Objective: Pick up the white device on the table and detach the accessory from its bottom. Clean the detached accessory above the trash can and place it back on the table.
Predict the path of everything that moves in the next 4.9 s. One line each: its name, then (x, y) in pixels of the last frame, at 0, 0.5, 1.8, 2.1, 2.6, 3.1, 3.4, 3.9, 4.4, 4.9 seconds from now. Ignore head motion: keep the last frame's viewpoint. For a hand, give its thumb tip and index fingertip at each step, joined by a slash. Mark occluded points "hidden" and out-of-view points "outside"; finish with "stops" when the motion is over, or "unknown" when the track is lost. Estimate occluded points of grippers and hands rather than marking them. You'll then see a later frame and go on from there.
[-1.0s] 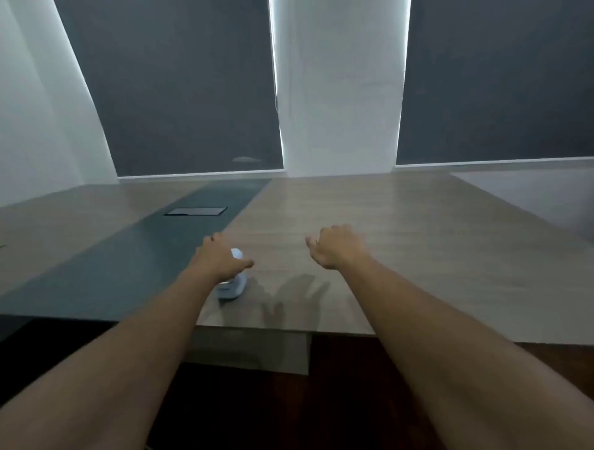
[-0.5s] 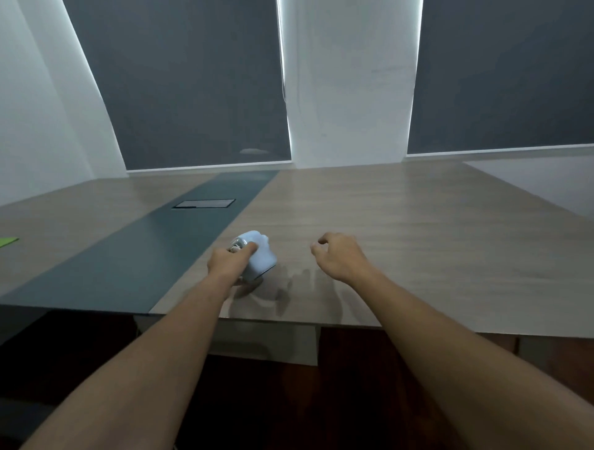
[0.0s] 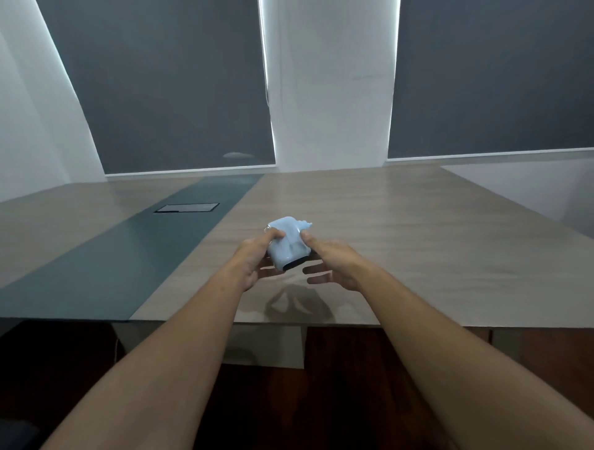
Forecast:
pale blue-white pencil sharpener: (288, 243) (299, 237) (310, 261) stops
translucent blue shavings drawer: (298, 249) (327, 243) (462, 247) outside outside outside outside outside outside outside
left hand: (284, 236)/(285, 242) (297, 231)/(297, 230) (388, 210)/(368, 204) (565, 272)/(548, 273) outside outside outside outside outside outside
right hand: (300, 232)/(297, 253) (334, 234)/(326, 243) (471, 241)/(484, 242) outside outside outside outside outside outside outside

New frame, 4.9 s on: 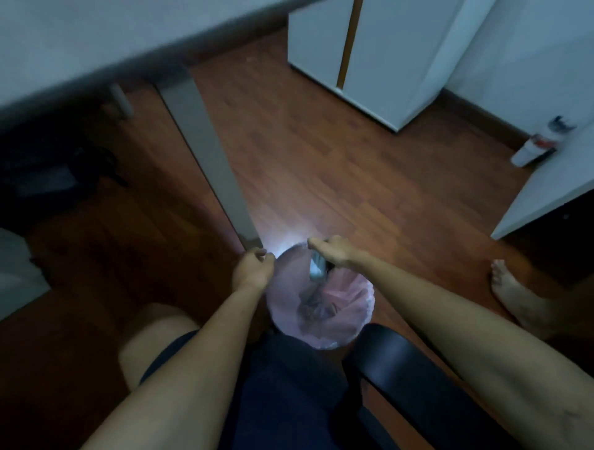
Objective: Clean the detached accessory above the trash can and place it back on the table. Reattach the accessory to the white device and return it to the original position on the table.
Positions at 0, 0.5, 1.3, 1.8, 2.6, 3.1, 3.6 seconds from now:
translucent blue shavings drawer: (318, 264) (285, 147) hidden outside hidden hidden hidden
left hand: (270, 255)/(267, 254) (219, 126)/(224, 153) unknown
right hand: (308, 243)/(318, 261) (259, 103)/(267, 144) unknown

